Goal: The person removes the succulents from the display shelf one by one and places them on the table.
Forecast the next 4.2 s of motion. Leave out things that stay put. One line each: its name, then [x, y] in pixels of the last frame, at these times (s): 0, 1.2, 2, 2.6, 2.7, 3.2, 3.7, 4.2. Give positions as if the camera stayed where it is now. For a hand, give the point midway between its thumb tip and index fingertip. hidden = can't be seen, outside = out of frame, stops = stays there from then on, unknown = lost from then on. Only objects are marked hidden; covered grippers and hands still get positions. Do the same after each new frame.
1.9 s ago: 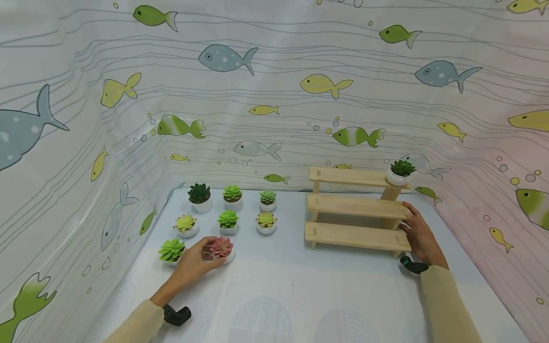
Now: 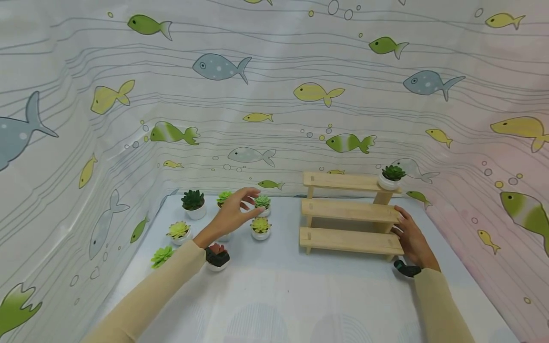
left hand: [257, 200] [311, 184] [343, 183] [360, 180] [362, 181] [371, 178] [374, 172] [378, 173]

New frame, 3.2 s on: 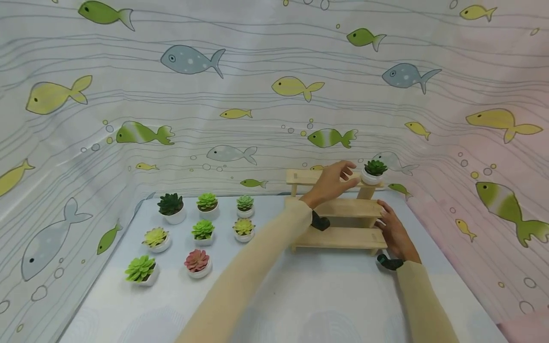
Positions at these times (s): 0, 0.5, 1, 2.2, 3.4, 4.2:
dark green succulent in white pot: [374, 171] [374, 171] [374, 171] [374, 170] [368, 172] [352, 176]
left hand: [354, 173] [356, 167] [361, 168] [368, 173] [365, 173] [349, 177]

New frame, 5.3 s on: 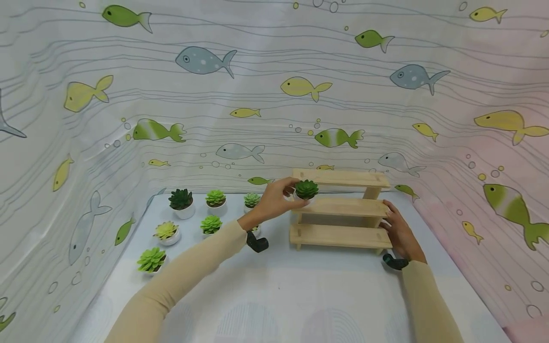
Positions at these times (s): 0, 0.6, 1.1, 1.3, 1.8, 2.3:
dark green succulent in white pot: [305, 191] [282, 211] [262, 226] [256, 231] [250, 241] [252, 252]
left hand: [300, 193] [276, 212] [257, 227] [252, 233] [245, 243] [248, 253]

